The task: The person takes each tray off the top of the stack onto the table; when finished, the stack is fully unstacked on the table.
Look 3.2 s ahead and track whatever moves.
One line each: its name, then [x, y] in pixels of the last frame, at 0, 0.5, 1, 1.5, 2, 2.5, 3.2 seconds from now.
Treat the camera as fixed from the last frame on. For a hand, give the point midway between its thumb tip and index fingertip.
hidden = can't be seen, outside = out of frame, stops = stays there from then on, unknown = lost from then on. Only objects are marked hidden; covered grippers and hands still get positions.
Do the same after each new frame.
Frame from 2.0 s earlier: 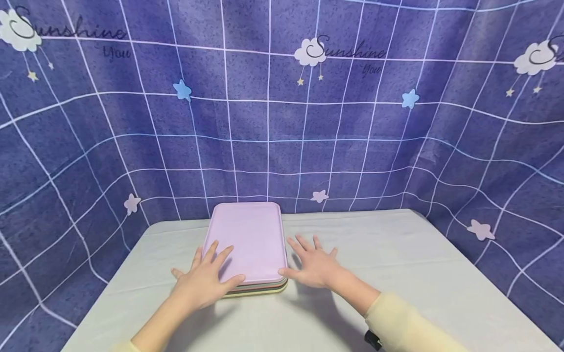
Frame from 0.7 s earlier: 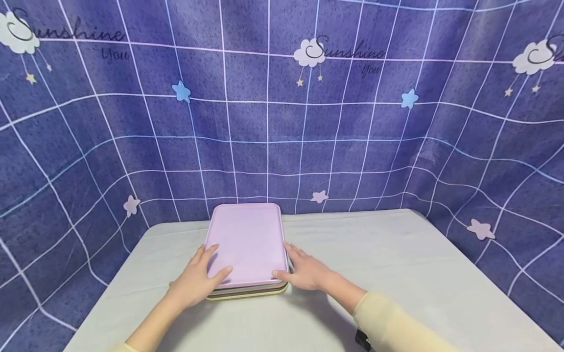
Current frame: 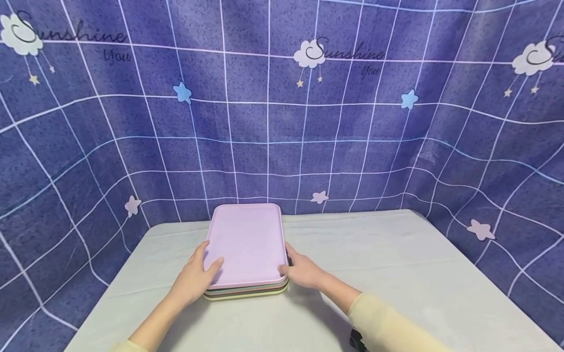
lavender plastic tray: [247, 242] [247, 242] [246, 243] [244, 243] [242, 243] [236, 245] [228, 246]
left hand: [208, 249] [201, 256] [197, 256] [195, 257] [192, 258] [182, 257] [173, 258]

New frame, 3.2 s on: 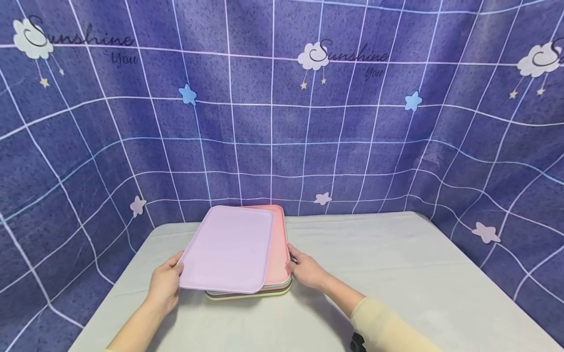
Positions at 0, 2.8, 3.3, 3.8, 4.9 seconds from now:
lavender plastic tray: [231, 246] hidden hidden [167, 264] [167, 265]

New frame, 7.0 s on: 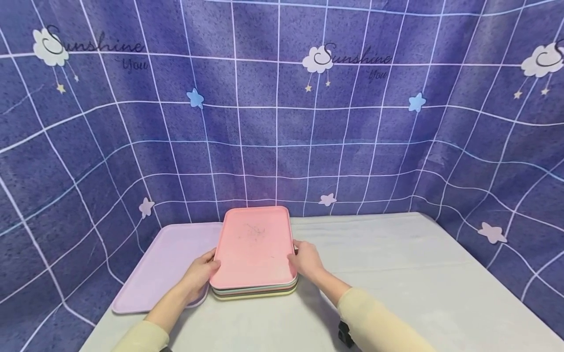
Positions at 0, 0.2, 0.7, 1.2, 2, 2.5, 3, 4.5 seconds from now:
pink plastic tray: [255, 245] [255, 246] [255, 245] [256, 246] [259, 246] [259, 246] [267, 245] [292, 241]
right hand: [286, 248] [287, 247] [286, 252] [289, 257] [291, 249] [291, 248] [298, 246] [322, 242]

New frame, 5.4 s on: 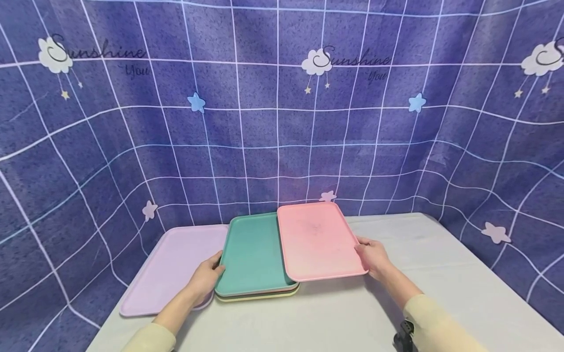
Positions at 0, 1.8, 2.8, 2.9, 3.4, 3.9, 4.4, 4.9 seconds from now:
pink plastic tray: [319, 240] [334, 244] [334, 251] stops
right hand: [348, 243] [364, 247] [362, 250] [362, 250] [366, 247] [367, 239] [347, 238] [324, 241]

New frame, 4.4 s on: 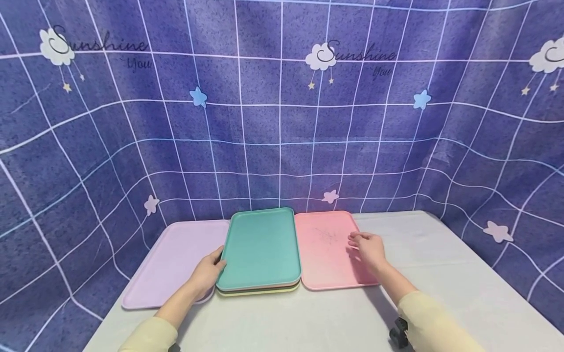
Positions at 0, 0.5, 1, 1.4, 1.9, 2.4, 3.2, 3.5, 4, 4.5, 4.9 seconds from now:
teal plastic tray: [261, 247] [261, 247] [261, 247] [261, 247] [261, 247] [261, 248] [263, 247] [267, 249] [272, 251] [280, 253] [288, 253]
right hand: [348, 236] [325, 238] [308, 241] [299, 242] [292, 242] [288, 245] [292, 246] [295, 245] [300, 246] [308, 246] [316, 244]

